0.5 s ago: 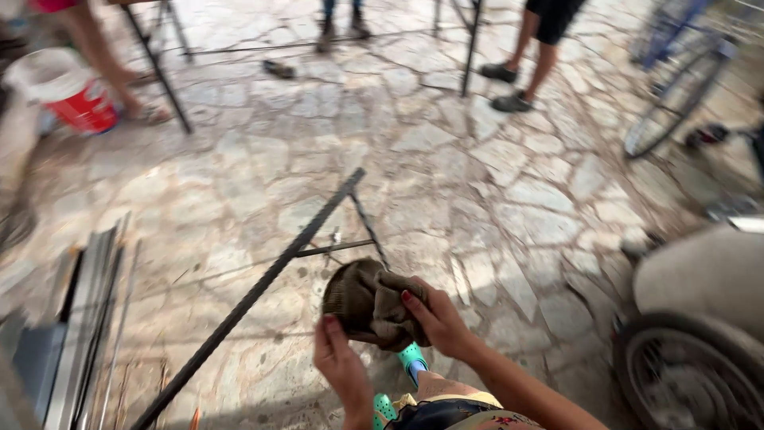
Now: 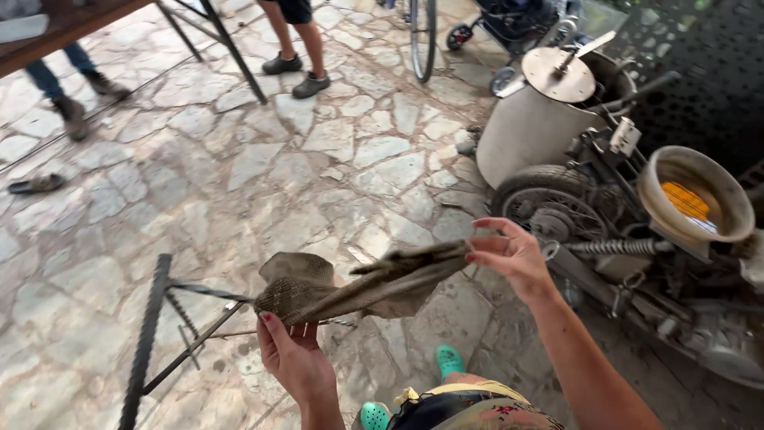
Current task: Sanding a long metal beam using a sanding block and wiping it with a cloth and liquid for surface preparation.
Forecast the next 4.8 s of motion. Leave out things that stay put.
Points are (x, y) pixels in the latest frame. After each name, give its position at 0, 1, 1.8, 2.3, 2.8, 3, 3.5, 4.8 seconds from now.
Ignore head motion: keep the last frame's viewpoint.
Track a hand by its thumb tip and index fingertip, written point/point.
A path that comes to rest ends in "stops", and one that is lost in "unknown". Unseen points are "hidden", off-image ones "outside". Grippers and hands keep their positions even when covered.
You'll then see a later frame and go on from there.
olive-brown cloth rag: (370, 288) (739, 254) (704, 88) hidden hidden hidden hidden hidden
left hand: (267, 315)/(271, 304) (679, 230)/(683, 216) (611, 82)/(641, 87) (496, 149)/(504, 137) (351, 215)/(345, 186) (281, 207)/(277, 171) (86, 196)/(77, 166) outside
right hand: (471, 257)/(475, 226) (737, 242)/(730, 231) (752, 58)/(753, 55) (598, 60)/(580, 67) (427, 34)/(407, 57) (356, 32)/(340, 56) (135, 5)/(126, 37) outside

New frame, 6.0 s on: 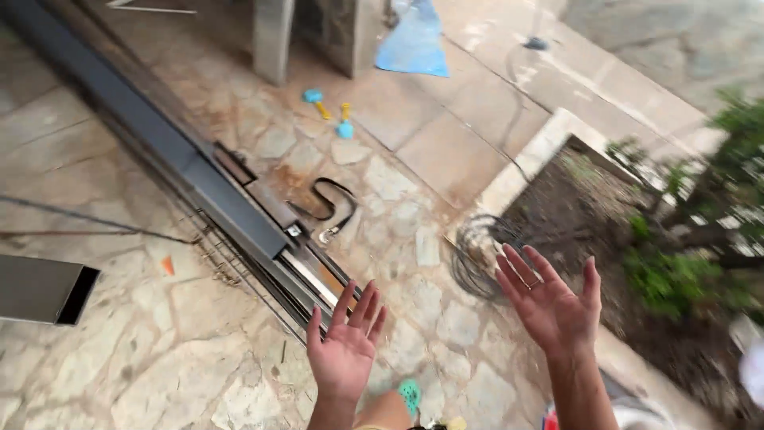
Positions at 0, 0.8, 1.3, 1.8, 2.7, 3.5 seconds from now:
left hand: (317, 307)/(353, 286) (244, 71)/(258, 57) outside outside outside outside
right hand: (591, 259)/(527, 250) outside outside outside outside outside

